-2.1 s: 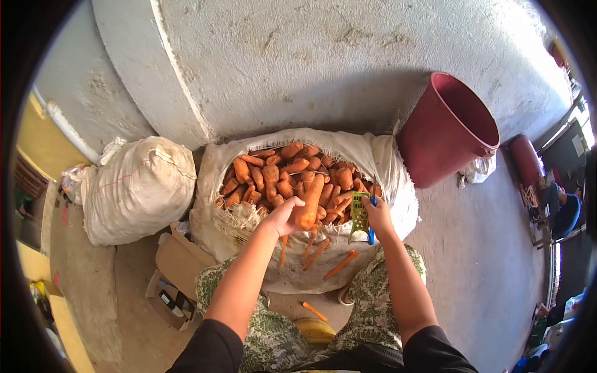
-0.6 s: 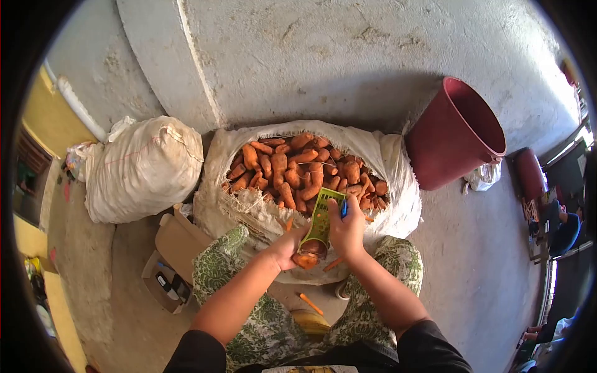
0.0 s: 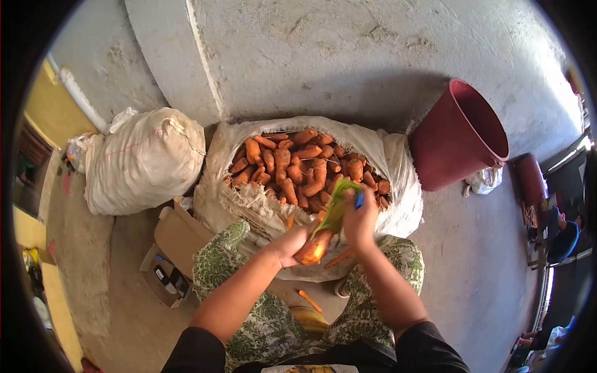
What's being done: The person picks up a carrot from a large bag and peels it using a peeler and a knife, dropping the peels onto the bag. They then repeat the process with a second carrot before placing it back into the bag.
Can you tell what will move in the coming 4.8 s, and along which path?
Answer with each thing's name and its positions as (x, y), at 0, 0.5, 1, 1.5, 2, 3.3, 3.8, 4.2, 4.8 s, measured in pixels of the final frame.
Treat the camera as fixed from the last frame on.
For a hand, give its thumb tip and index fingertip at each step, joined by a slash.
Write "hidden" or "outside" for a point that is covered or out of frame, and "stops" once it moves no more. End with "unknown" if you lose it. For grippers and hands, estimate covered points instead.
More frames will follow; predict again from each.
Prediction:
green grater-style peeler: (335, 209) (322, 223) (324, 218) (387, 182) (355, 194) (372, 185) (318, 221) (331, 208) (385, 182)
blue-handled knife: (359, 199) (343, 212) (350, 206) (403, 186) (377, 191) (395, 181) (339, 211) (357, 202) (403, 186)
left hand: (314, 219)/(329, 233) (313, 220)/(328, 230) (314, 219)/(329, 230) (320, 229)/(332, 242) (318, 228)/(328, 245) (315, 228)/(327, 246) (313, 218)/(324, 226) (313, 218)/(324, 232) (314, 226)/(325, 240)
right hand: (351, 189)/(356, 191) (330, 204)/(338, 206) (336, 200)/(341, 202) (402, 167)/(401, 177) (369, 179)/(373, 185) (389, 172)/(390, 178) (328, 203)/(336, 202) (348, 191)/(352, 194) (401, 170)/(396, 177)

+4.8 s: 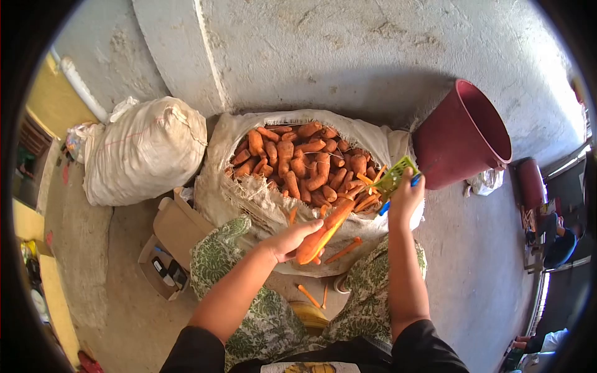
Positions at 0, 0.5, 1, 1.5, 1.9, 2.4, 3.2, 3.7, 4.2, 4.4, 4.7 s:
long thick carrot: (324, 233) (314, 245) (315, 243) (320, 232) (314, 244) (326, 234) (314, 241) (330, 232) (318, 222) (316, 224) (313, 229)
green grater-style peeler: (393, 178) (326, 215) (326, 214) (362, 192) (324, 215) (402, 179) (325, 212) (375, 183) (396, 180) (379, 185) (337, 201)
blue-handled knife: (410, 184) (350, 205) (350, 204) (388, 192) (348, 207) (419, 186) (350, 205) (398, 180) (415, 183) (400, 185) (360, 197)
left hand: (320, 221)/(331, 236) (320, 212)/(333, 222) (316, 211)/(332, 216) (320, 214)/(329, 228) (318, 213)/(331, 219) (319, 220)/(333, 229) (314, 207)/(328, 213) (322, 218)/(337, 230) (323, 243)/(320, 217) (323, 223)/(320, 220) (317, 209)/(327, 215)
right hand: (409, 167)/(404, 174) (337, 197)/(344, 195) (338, 194)/(344, 202) (382, 177)/(378, 180) (336, 196)/(343, 202) (419, 168)/(415, 174) (338, 194)/(342, 199) (391, 169)/(391, 173) (414, 169)/(409, 178) (396, 172)/(391, 178) (351, 185)/(351, 194)

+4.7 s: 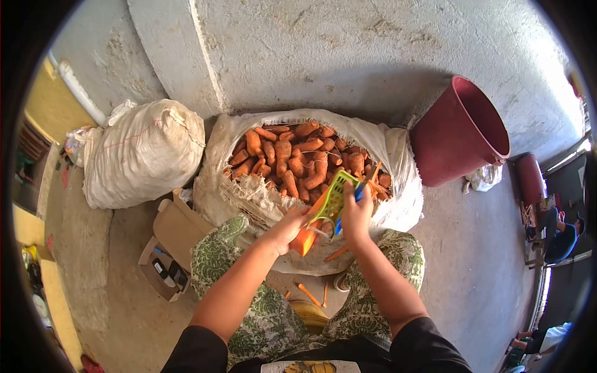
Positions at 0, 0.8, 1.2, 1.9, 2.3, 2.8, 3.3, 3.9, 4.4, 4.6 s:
long thick carrot: (311, 227) (319, 232) (298, 200) (318, 227) (309, 215) (321, 206) (312, 200) (312, 201) (314, 208) (329, 229)
green grater-style peeler: (334, 199) (395, 177) (329, 227) (324, 208) (294, 264) (319, 226) (325, 222) (327, 231) (330, 229) (331, 201)
blue-handled knife: (356, 194) (411, 181) (332, 201) (333, 201) (300, 273) (320, 242) (339, 193) (327, 210) (334, 202) (338, 197)
left hand: (314, 207)/(324, 213) (320, 227)/(326, 228) (296, 213)/(291, 198) (321, 236)/(319, 226) (324, 222)/(318, 211) (304, 214)/(305, 202) (315, 218)/(309, 200) (314, 225)/(310, 210) (311, 231)/(308, 218) (328, 254)/(331, 238)
right hand: (347, 182)/(347, 191) (412, 167)/(408, 173) (329, 205)/(337, 199) (327, 205)/(333, 203) (281, 235)/(275, 224) (327, 197)/(321, 197) (332, 197)/(338, 193) (330, 214)/(336, 203) (332, 205)/(337, 197) (333, 200)/(338, 195)

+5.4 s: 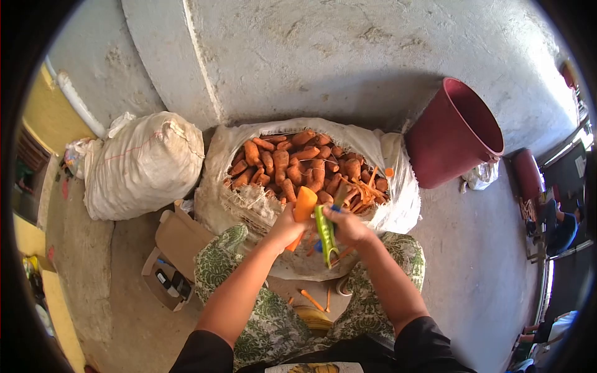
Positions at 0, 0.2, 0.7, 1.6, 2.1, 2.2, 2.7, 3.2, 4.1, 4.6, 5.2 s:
long thick carrot: (301, 213) (310, 216) (479, 104) hidden hidden hidden hidden hidden hidden hidden hidden
short tapered carrot: hidden hidden hidden (325, 196) (326, 196) (327, 196) (310, 212) (308, 220) (313, 228) (319, 234) (315, 235)
green grater-style peeler: (326, 235) (321, 232) (480, 120) (328, 218) (323, 218) (324, 217) (332, 232) (356, 192) (379, 171) (366, 175) (328, 199)
blue-handled knife: (334, 211) (332, 211) (478, 129) (332, 203) (330, 208) (330, 210) (327, 219) (374, 181) (396, 175) (386, 174) (352, 187)
left hand: (315, 220)/(308, 206) (317, 238)/(305, 201) (305, 234)/(299, 220) (296, 243)/(291, 237) (301, 246)/(300, 242) (301, 244)/(300, 240) (299, 205)/(307, 218) (304, 204)/(316, 211) (312, 213)/(328, 222) (315, 219)/(330, 232) (315, 215)/(328, 227)
right hand: (325, 207)/(317, 209) (322, 209)/(312, 210) (490, 118)/(478, 109) (326, 203)/(331, 204) (321, 208)/(322, 207) (322, 202)/(324, 199) (320, 225)/(312, 221) (366, 173)/(360, 182) (396, 160)/(388, 168) (382, 163)/(380, 173) (346, 178)/(348, 183)

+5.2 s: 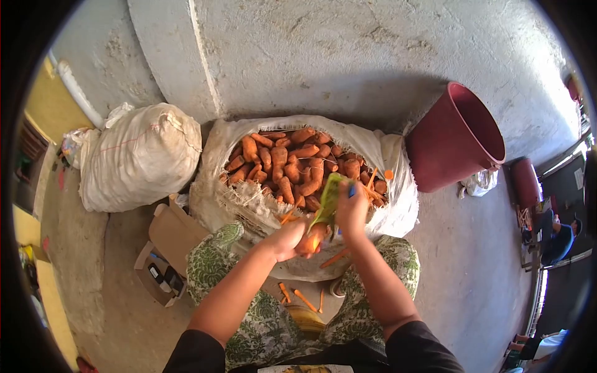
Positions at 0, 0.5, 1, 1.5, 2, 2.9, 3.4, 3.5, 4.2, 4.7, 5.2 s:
green grater-style peeler: (327, 201) (317, 213) (359, 187) (321, 210) (359, 182) (317, 212) (337, 196) (319, 209) (317, 213) (367, 180) (315, 215)
blue-handled knife: (353, 190) (342, 198) (383, 184) (344, 198) (379, 177) (340, 199) (362, 190) (344, 196) (341, 200) (388, 180) (339, 204)
left hand: (314, 217)/(326, 231) (309, 210)/(322, 219) (311, 218)/(323, 226) (310, 209)/(322, 219) (307, 219)/(322, 234) (308, 213)/(319, 219) (308, 210)/(321, 221) (311, 211)/(321, 221) (307, 211)/(322, 215) (315, 229)/(332, 243) (310, 212)/(321, 220)
right hand: (347, 181)/(349, 186) (332, 190)/(332, 196) (377, 173)/(371, 181) (335, 189)/(338, 194) (374, 169)/(373, 179) (332, 189)/(330, 194) (356, 178)/(349, 187) (335, 186)/(331, 191) (333, 190)/(335, 200) (386, 169)/(381, 178) (330, 193)/(328, 195)

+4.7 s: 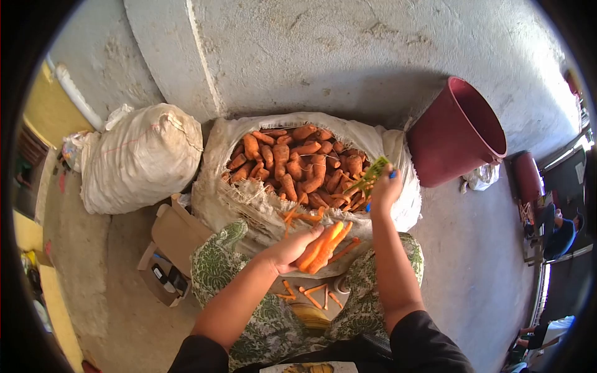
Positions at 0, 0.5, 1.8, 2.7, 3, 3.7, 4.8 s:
short tapered carrot: (319, 247) (311, 241) (307, 239) (311, 238) (312, 242) (317, 235) (314, 226)
green grater-style peeler: (370, 175) (319, 212) (331, 200) (347, 189) (319, 214) (371, 185) (321, 261)
blue-handled knife: (391, 175) (343, 199) (357, 189) (372, 184) (342, 201) (393, 178) (340, 263)
left hand: (320, 226)/(337, 239) (313, 208)/(325, 216) (314, 212)/(324, 224) (315, 217)/(324, 226) (310, 213)/(323, 216) (324, 230)/(326, 225) (327, 235)/(325, 225)
right hand: (389, 164)/(384, 173) (334, 188)/(332, 191) (349, 178)/(343, 184) (366, 172)/(359, 181) (333, 189)/(333, 199) (393, 167)/(388, 175) (305, 231)/(304, 228)

